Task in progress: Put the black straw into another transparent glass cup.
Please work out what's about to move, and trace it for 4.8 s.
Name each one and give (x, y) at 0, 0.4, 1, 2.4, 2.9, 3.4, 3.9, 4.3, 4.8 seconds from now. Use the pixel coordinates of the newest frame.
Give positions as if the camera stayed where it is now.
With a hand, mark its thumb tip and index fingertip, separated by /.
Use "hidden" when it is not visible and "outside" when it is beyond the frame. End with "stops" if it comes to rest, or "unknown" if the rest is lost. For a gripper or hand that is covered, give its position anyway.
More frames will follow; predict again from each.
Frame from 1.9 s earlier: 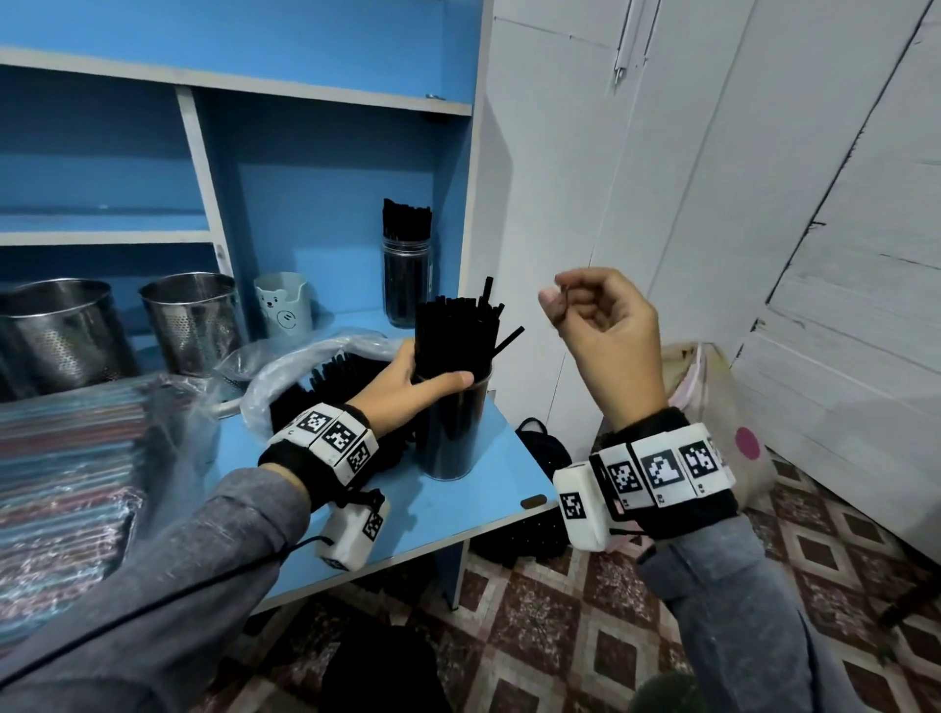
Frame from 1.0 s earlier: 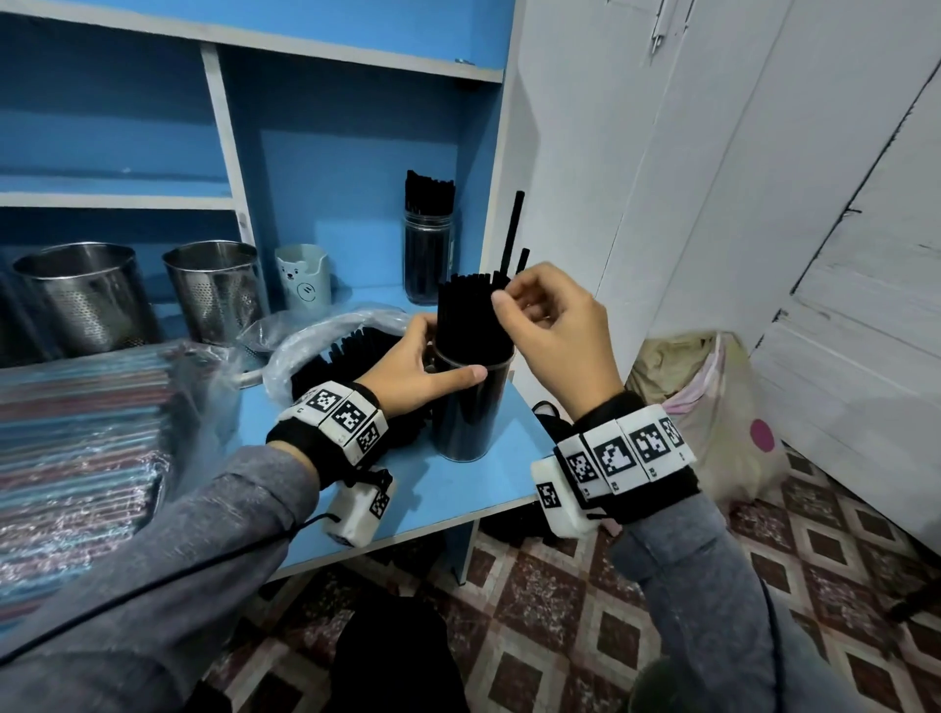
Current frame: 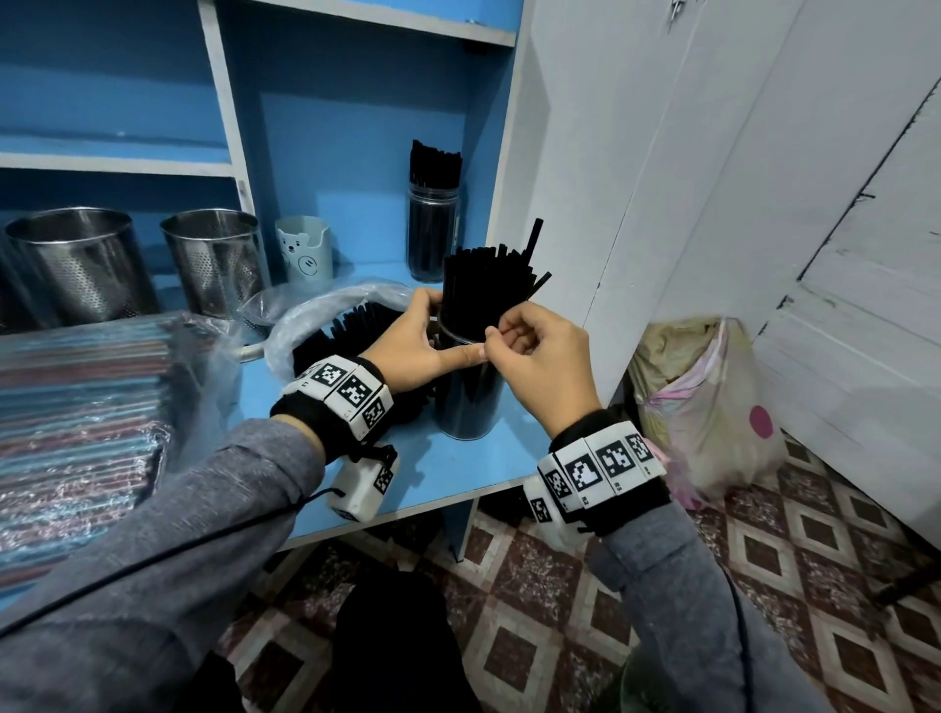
clear glass cup of black straws: (469, 382) (471, 383) (471, 383) (471, 383) (470, 383) (472, 383) (477, 355) (402, 183) (377, 241)
left hand: (484, 348)/(453, 304) (483, 352)/(456, 306) (477, 351)/(457, 307) (479, 352)/(457, 308) (478, 352)/(458, 308) (474, 359)/(461, 301) (416, 307)/(419, 277) (248, 200)/(174, 167) (262, 239)/(189, 220)
right hand: (490, 330)/(496, 338) (496, 314)/(498, 322) (523, 249)/(536, 231) (516, 300)/(517, 308) (512, 305)/(514, 302) (503, 314)/(538, 300) (460, 326)/(489, 293) (367, 142)/(394, 134) (347, 207)/(385, 201)

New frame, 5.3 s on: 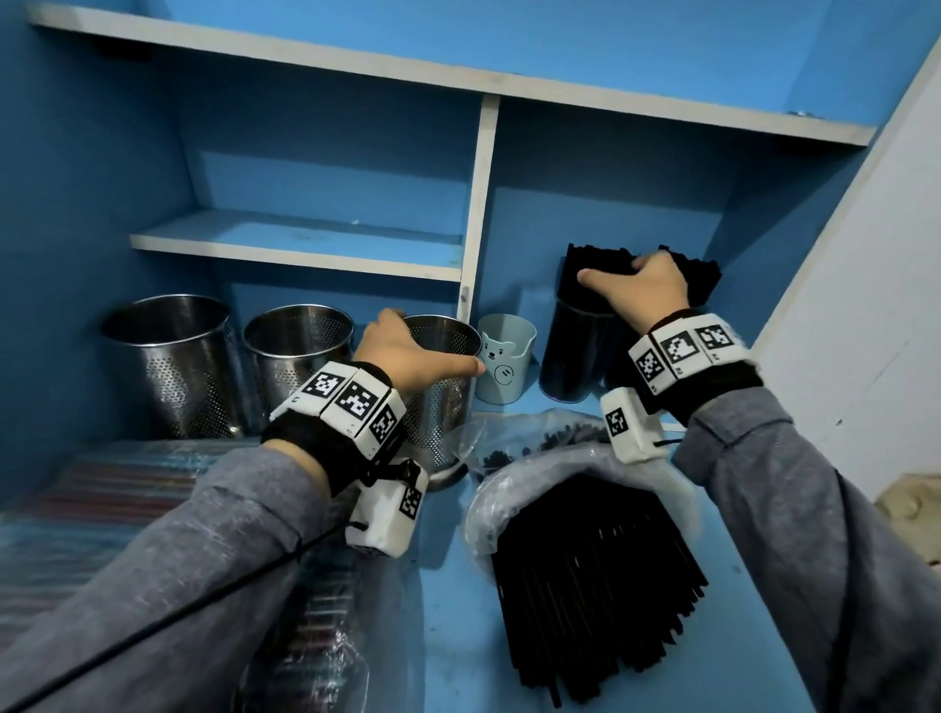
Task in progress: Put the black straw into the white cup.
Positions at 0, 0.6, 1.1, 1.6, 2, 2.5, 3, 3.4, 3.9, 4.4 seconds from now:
pale bear-face cup: (504, 359) (501, 352) (569, 296) (846, 586) (832, 712) outside stops
bundle of black straws: hidden hidden hidden hidden hidden hidden (575, 539) (602, 592) (750, 651) (786, 682)
left hand: (482, 363)/(402, 320) (485, 361)/(400, 315) (498, 349)/(460, 298) (530, 525)/(556, 498) (502, 500)/(543, 478) (511, 507)/(548, 486) (489, 516)/(530, 485) (507, 498)/(541, 461) (739, 662)/(748, 594) outside/(805, 708)
right hand: (583, 269)/(631, 266) (484, 347)/(534, 321) (557, 272)/(603, 244) (808, 541)/(844, 484) (771, 633)/(829, 543) (506, 652)/(512, 553) (557, 598)/(527, 569) (601, 618)/(564, 576) outside/(736, 668) (800, 588)/(784, 590)

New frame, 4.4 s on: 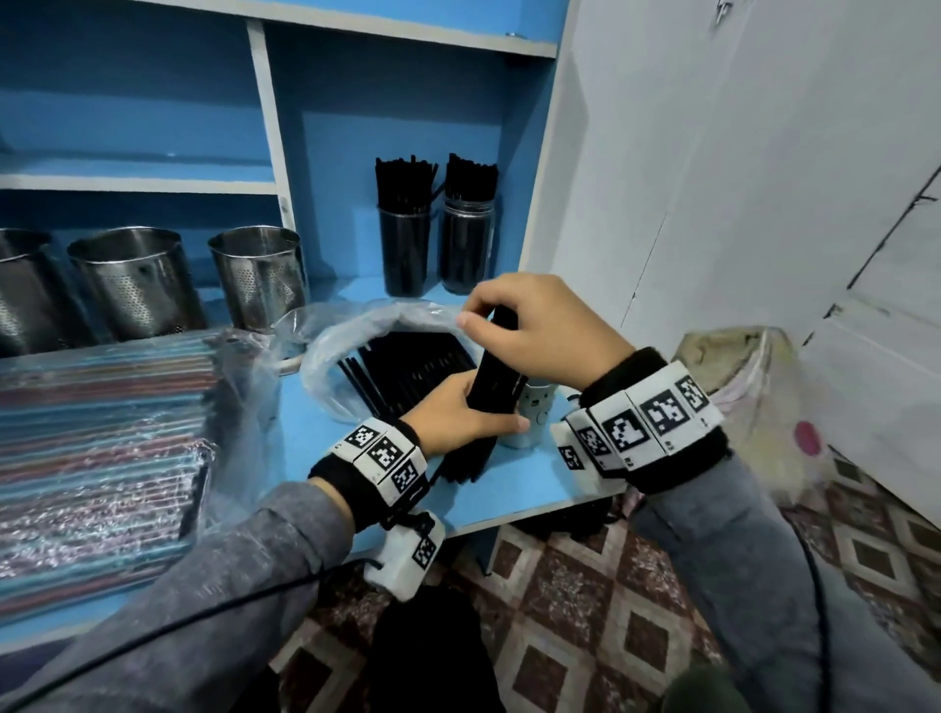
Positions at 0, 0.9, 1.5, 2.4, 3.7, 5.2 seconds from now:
pale bear-face cup: (531, 409) (530, 377) (523, 392) (515, 383) stops
bundle of black straws: (490, 390) (584, 243) (523, 332) (521, 323) (521, 323) hidden
bundle of black straws: hidden hidden hidden hidden (424, 383) (497, 352)
left hand: (526, 422)/(513, 410) (555, 362)/(509, 301) (550, 396)/(522, 335) (342, 340)/(354, 323) (362, 353)/(352, 309) (529, 393)/(518, 404)
right hand: (461, 315)/(464, 325) (546, 225)/(556, 242) (499, 329)/(531, 305) (407, 379)/(413, 337) (430, 381)/(409, 356) (470, 359)/(480, 291)

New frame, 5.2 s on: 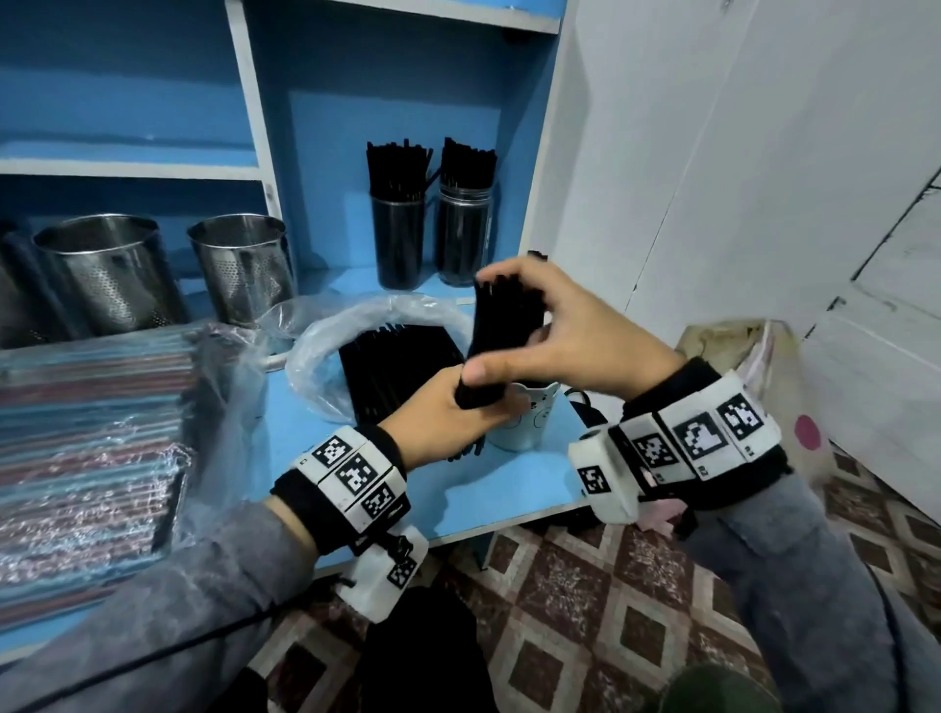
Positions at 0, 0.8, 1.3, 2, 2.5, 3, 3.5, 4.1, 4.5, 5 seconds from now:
bundle of black straws: (493, 353) (573, 287) (544, 307) hidden hidden hidden hidden hidden hidden hidden
bundle of black straws: hidden hidden hidden hidden hidden hidden (412, 385) (419, 373) (488, 345) (508, 394)
left hand: (526, 394)/(515, 407) (547, 399)/(517, 331) (548, 404)/(528, 341) (516, 379)/(459, 298) (323, 347)/(336, 326) (319, 350)/(341, 332) (324, 353)/(342, 327) (385, 383)/(398, 320) (503, 376)/(506, 348) (547, 425)/(537, 422)
right hand: (462, 363)/(474, 287) (536, 295)/(553, 306) (496, 307)/(522, 276) (496, 214)/(500, 194) (361, 403)/(381, 374) (384, 411)/(355, 376) (402, 389)/(374, 372) (437, 400)/(401, 379) (472, 361)/(448, 301) (493, 341)/(478, 317)

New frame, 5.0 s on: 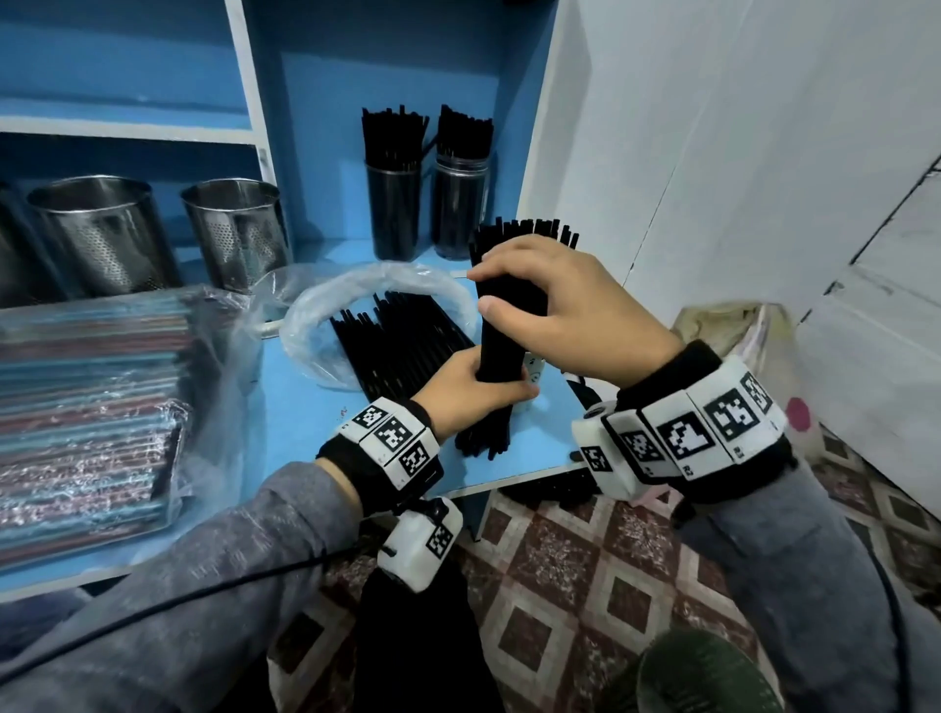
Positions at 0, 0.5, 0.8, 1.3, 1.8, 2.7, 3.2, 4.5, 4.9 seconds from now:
pale bear-face cup: (529, 373) (529, 373) (529, 373) (513, 373) (513, 369) (507, 371) stops
bundle of black straws: (500, 360) (529, 327) (622, 236) (566, 271) (540, 285) hidden hidden hidden hidden
left hand: (536, 389)/(527, 386) (561, 367)/(561, 346) (546, 336)/(476, 281) (538, 365)/(522, 298) (537, 367)/(520, 312) (325, 299)/(338, 275) (292, 308)/(312, 286) (314, 317)/(319, 292) (412, 381)/(432, 309)
right hand: (483, 300)/(469, 277) (470, 337)/(487, 318) (564, 208)/(581, 216) (531, 246)/(547, 257) (517, 218)/(533, 155) (355, 318)/(362, 308) (385, 367)/(382, 325) (398, 360)/(383, 333) (426, 375)/(398, 348)

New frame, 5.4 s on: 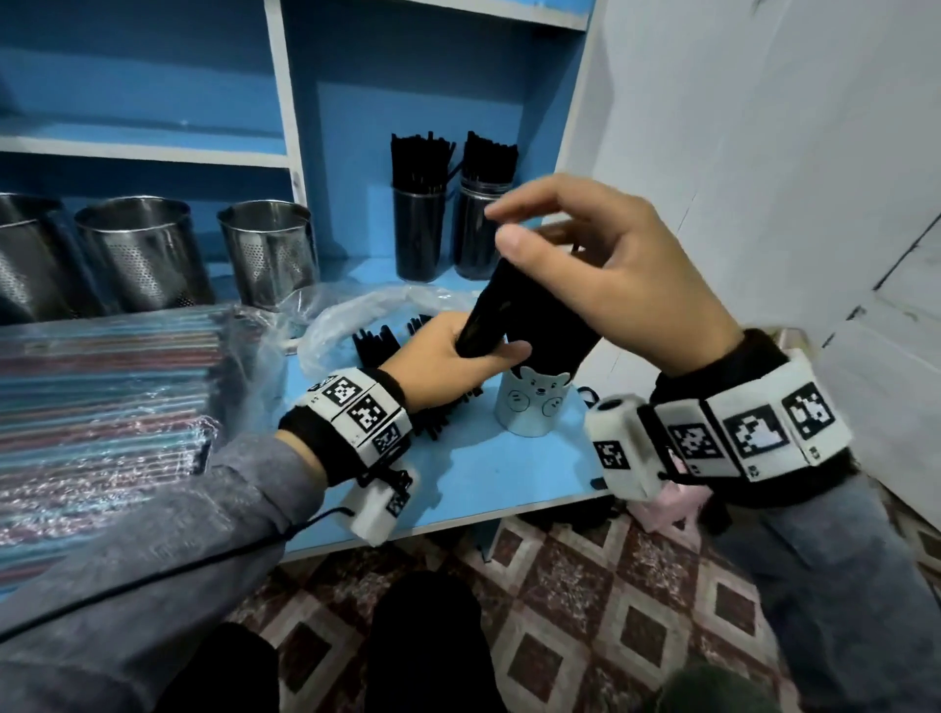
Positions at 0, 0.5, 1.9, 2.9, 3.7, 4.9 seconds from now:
pale bear-face cup: (531, 400) (531, 400) (535, 402) (535, 402) hidden (543, 384)
bundle of black straws: (488, 320) (482, 374) (648, 258) hidden hidden hidden
left hand: (521, 350)/(500, 369) (515, 402)/(517, 393) (573, 382)/(529, 321) (570, 387)/(547, 338) (343, 310)/(345, 286) (337, 338)/(355, 314)
right hand: (506, 229)/(494, 219) (469, 278)/(460, 287) (610, 236)/(618, 255) (544, 263)/(540, 213) (377, 353)/(386, 347) (352, 408)/(383, 357)

